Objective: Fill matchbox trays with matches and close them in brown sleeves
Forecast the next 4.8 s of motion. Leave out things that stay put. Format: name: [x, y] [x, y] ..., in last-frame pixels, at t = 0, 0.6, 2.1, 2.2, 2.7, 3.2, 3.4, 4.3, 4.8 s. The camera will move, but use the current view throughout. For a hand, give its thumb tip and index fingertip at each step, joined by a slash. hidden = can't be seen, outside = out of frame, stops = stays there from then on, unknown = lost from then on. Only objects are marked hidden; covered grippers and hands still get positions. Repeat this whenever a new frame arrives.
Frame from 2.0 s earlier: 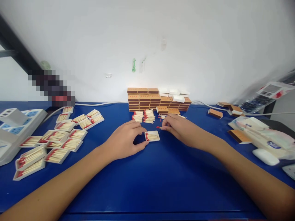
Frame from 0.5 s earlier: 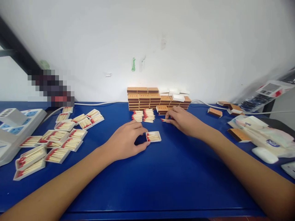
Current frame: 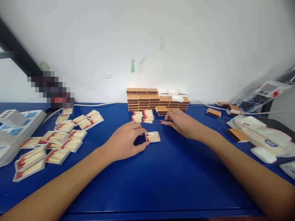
small bunch of red-tipped matches: [164, 122] [164, 123] [162, 126] [159, 128] [154, 135] [152, 137] [152, 137] hidden hidden
right hand: [165, 121]/[167, 123] [166, 121]/[169, 125] [163, 125]/[166, 129] [161, 127]/[163, 131] [158, 134]/[160, 137] [153, 136]/[154, 137] [153, 135]/[153, 136] [165, 118]/[162, 117] [156, 128]/[157, 131]

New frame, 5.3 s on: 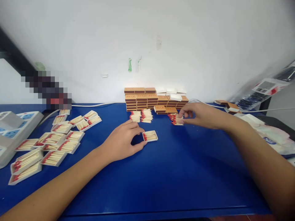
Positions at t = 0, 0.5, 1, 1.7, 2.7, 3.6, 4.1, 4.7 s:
small bunch of red-tipped matches: hidden [175, 126] [169, 127] [153, 138] [153, 137] [151, 138] [150, 139] hidden
left hand: [146, 141]/[146, 135] [146, 141]/[146, 135] [146, 142]/[146, 135] [149, 145]/[149, 136] [148, 144]/[149, 135] [147, 144]/[145, 141] [148, 143]/[146, 139] [147, 143]/[148, 135]
right hand: [178, 121]/[181, 120] [176, 128]/[181, 129] [170, 130]/[173, 130] [157, 137]/[159, 138] [157, 136]/[160, 137] [152, 140]/[143, 143] [153, 139]/[148, 141] [166, 122]/[167, 124]

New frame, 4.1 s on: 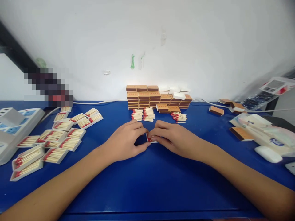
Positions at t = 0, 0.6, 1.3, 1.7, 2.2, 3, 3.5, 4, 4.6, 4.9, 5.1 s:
white matchbox tray with matches: [153, 138] [154, 137] [152, 136] [153, 136] [153, 137] [154, 138] [154, 138] [154, 137] [151, 134] stops
a few red-tipped matches: [175, 127] [175, 127] [169, 128] [166, 126] [153, 135] [154, 136] hidden hidden hidden hidden hidden
left hand: [150, 142]/[148, 138] [149, 142]/[150, 134] [149, 141]/[149, 134] [149, 141]/[149, 133] [149, 141]/[148, 134] [150, 142]/[149, 136] [149, 142]/[150, 135] [149, 142]/[150, 134] [147, 138]/[147, 132] stops
right hand: [155, 137]/[150, 140] [169, 120]/[169, 123] [170, 125]/[174, 130] [167, 125]/[169, 129] [157, 136]/[158, 138] [154, 135]/[154, 132] [157, 135]/[160, 137] [166, 116]/[167, 119] [182, 99]/[182, 99] [159, 107]/[170, 107] [159, 107]/[169, 109]

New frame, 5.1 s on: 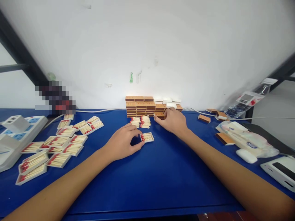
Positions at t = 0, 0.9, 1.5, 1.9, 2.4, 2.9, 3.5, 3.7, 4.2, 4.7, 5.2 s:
white matchbox tray with matches: [147, 138] [144, 136] [142, 136] [143, 136] [143, 133] [143, 130] [142, 124] [143, 124] [148, 135] hidden hidden
brown matchbox sleeve: [159, 115] [157, 134] [155, 132] [154, 132] [155, 132] [154, 130] [155, 123] [156, 122] [150, 134] [147, 127] [132, 102]
left hand: [144, 142]/[143, 137] [146, 142]/[148, 132] [144, 141]/[146, 131] [143, 140]/[145, 130] [143, 137]/[145, 127] [143, 133]/[145, 125] [143, 127]/[139, 117] [144, 128]/[140, 118] [152, 146]/[149, 128] [145, 133]/[143, 122] [130, 120]/[128, 114]
right hand: [155, 115]/[164, 117] [157, 139]/[160, 134] [155, 136]/[152, 129] [155, 137]/[151, 129] [155, 138]/[152, 130] [153, 137]/[152, 129] [155, 126]/[152, 119] [155, 124]/[152, 120] [154, 128]/[144, 126] [150, 132]/[147, 122] [133, 104]/[134, 99]

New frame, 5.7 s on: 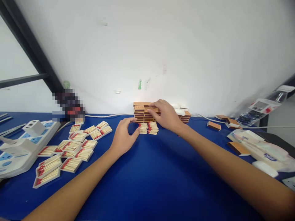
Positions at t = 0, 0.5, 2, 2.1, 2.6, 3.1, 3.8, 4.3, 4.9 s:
white matchbox tray: [180, 112] [181, 111] [162, 149] [162, 150] [162, 149] [162, 148] [165, 150] stops
small bunch of red-tipped matches: hidden hidden hidden hidden [183, 133] [183, 132] [169, 148] [166, 150] [165, 150]
left hand: [139, 128]/[138, 121] [150, 136]/[148, 138] [157, 154]/[157, 147] [157, 154]/[157, 146] [156, 154]/[157, 147] [156, 153]/[157, 146] [161, 155]/[161, 148] stops
right hand: [150, 110]/[150, 109] [181, 114]/[181, 114] [180, 135]/[184, 135] [180, 135]/[184, 135] [179, 133]/[182, 135] [182, 131]/[183, 134] [163, 151]/[163, 152] [165, 149]/[166, 153] [166, 149]/[167, 152]

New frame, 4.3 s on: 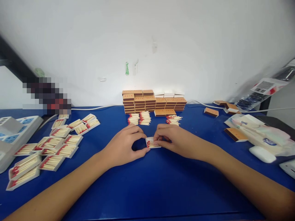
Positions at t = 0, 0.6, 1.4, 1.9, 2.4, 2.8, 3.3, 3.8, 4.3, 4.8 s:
small bunch of red-tipped matches: hidden hidden hidden hidden hidden hidden [172, 121] [169, 121] [167, 119] [151, 140]
right hand: [155, 141]/[156, 145] [156, 141]/[157, 143] [153, 147]/[145, 149] [158, 146]/[149, 150] [155, 146]/[155, 146] [170, 124]/[172, 123] [169, 124]/[177, 126] [172, 121]/[177, 125] [165, 120]/[167, 124] [152, 141]/[152, 142]

